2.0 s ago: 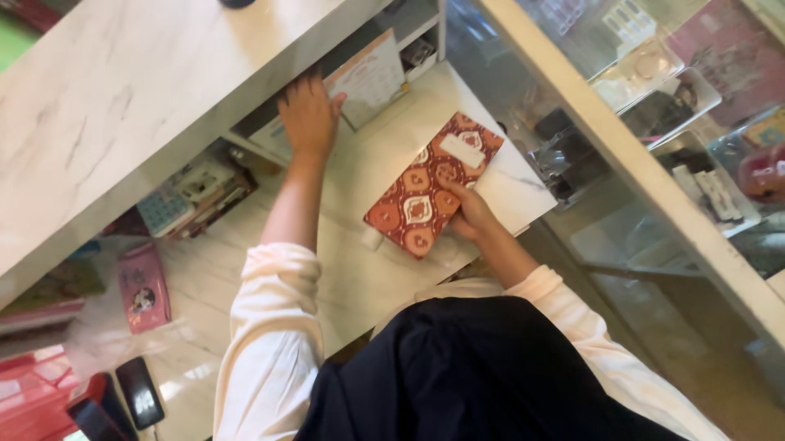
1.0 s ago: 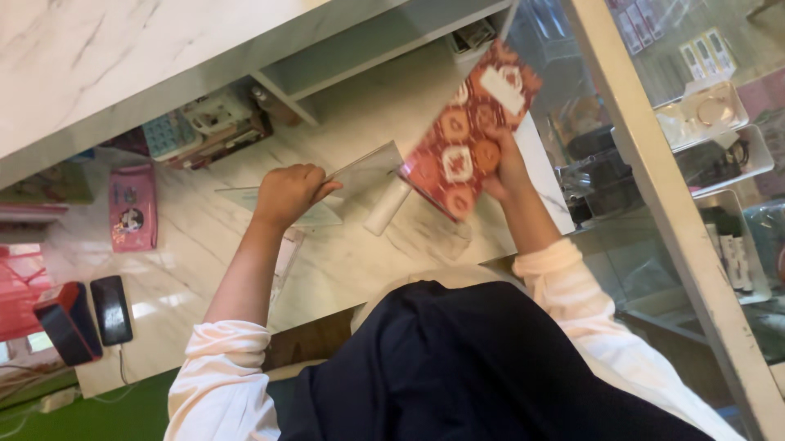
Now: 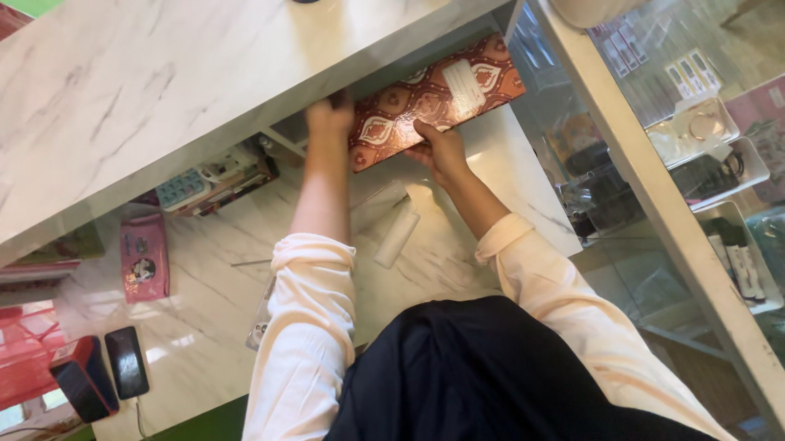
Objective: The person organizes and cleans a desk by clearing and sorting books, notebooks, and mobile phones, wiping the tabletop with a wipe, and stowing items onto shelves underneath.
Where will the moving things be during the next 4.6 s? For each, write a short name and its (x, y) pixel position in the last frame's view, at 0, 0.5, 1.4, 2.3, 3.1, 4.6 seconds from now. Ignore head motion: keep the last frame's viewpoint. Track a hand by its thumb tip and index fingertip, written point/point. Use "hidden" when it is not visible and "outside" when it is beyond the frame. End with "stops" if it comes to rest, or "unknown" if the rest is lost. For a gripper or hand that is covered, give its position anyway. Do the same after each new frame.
red-orange batik patterned notebook: (435, 102) (440, 95) (407, 71) (404, 70) (422, 59) hidden
white desk calendar with orange trim: (378, 203) (378, 203) (378, 203) (378, 203) (378, 203) (408, 102)
white and blue printed sign card: (255, 262) (255, 262) (255, 262) (255, 262) (255, 262) (280, 268)
left hand: (311, 76)/(317, 68) (330, 77)/(334, 69) (314, 73)/(327, 62) (304, 75)/(310, 69) (361, 91)/(358, 86) (319, 267)/(303, 251)
right hand: (419, 123)/(416, 122) (423, 118)/(418, 121) (353, 76)/(343, 83) outside outside (429, 95)/(434, 83)

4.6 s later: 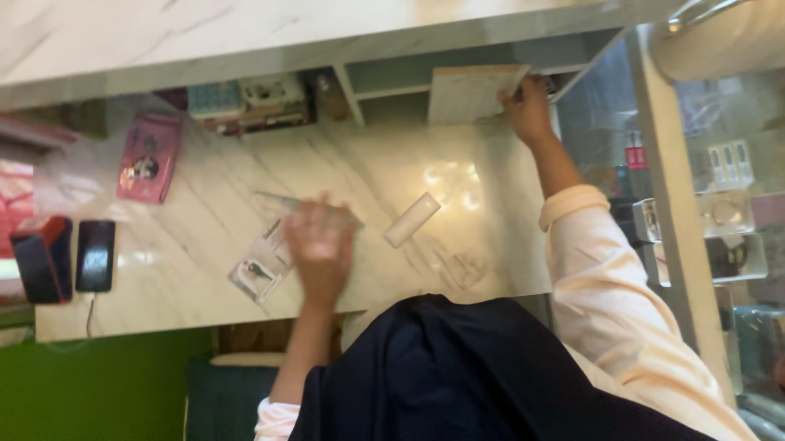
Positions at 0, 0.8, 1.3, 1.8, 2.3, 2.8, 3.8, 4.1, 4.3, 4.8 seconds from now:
white and blue printed sign card: (307, 211) (374, 103) (392, 94) (408, 85) (387, 116) stops
crumpled white wipe: (464, 268) (464, 268) (464, 268) (451, 268) (406, 265) (466, 245) (250, 322) (223, 272) (290, 209) (123, 290)
small white rectangular case: (412, 219) (412, 219) (412, 219) (412, 219) (405, 203) (377, 176) (365, 202) stops
invitation card in clear plastic sleeve: (266, 261) (266, 261) (266, 261) (266, 261) (266, 261) (266, 261) (68, 263) outside outside outside
left hand: (359, 223)/(352, 201) (341, 87)/(340, 75) (363, 81)/(359, 69) (375, 69)/(374, 57) (394, 221)/(381, 198) (362, 195)/(346, 173) (103, 275)/(100, 274) outside outside outside
right hand: (503, 95)/(512, 85) (520, 162)/(541, 145) (442, 222)/(453, 205) (448, 268)/(444, 247) (398, 274)/(396, 244) (436, 244)/(459, 218) (241, 332)/(220, 326) (214, 283)/(197, 269) (269, 225)/(259, 200) (124, 295)/(94, 285)

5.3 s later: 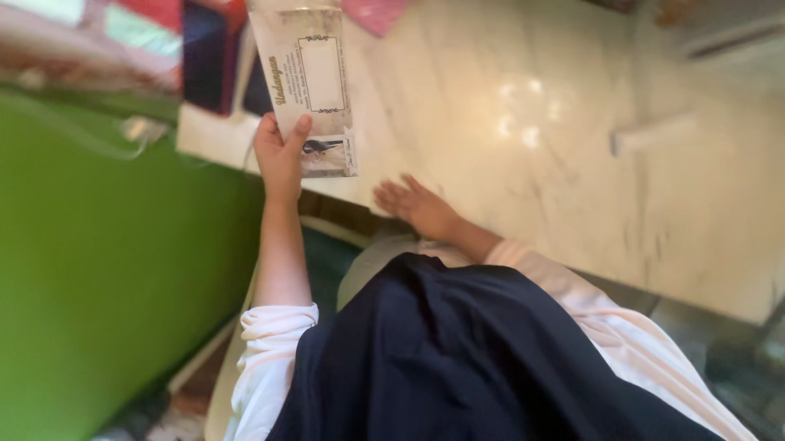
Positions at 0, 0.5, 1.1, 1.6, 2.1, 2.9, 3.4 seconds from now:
crumpled white wipe: (385, 201) (706, 297) outside outside outside (762, 432) outside
invitation card in clear plastic sleeve: (307, 88) (553, 138) (645, 163) (677, 167) (694, 161) (724, 272) outside
left hand: (305, 116)/(298, 110) (538, 150)/(532, 139) (636, 184)/(631, 169) (666, 189)/(659, 173) (678, 183)/(673, 170) (725, 281)/(715, 266) outside
right hand: (401, 212)/(377, 196) (657, 285)/(676, 263) (773, 305)/outside (568, 250)/(557, 234) outside (729, 427)/(747, 419) outside

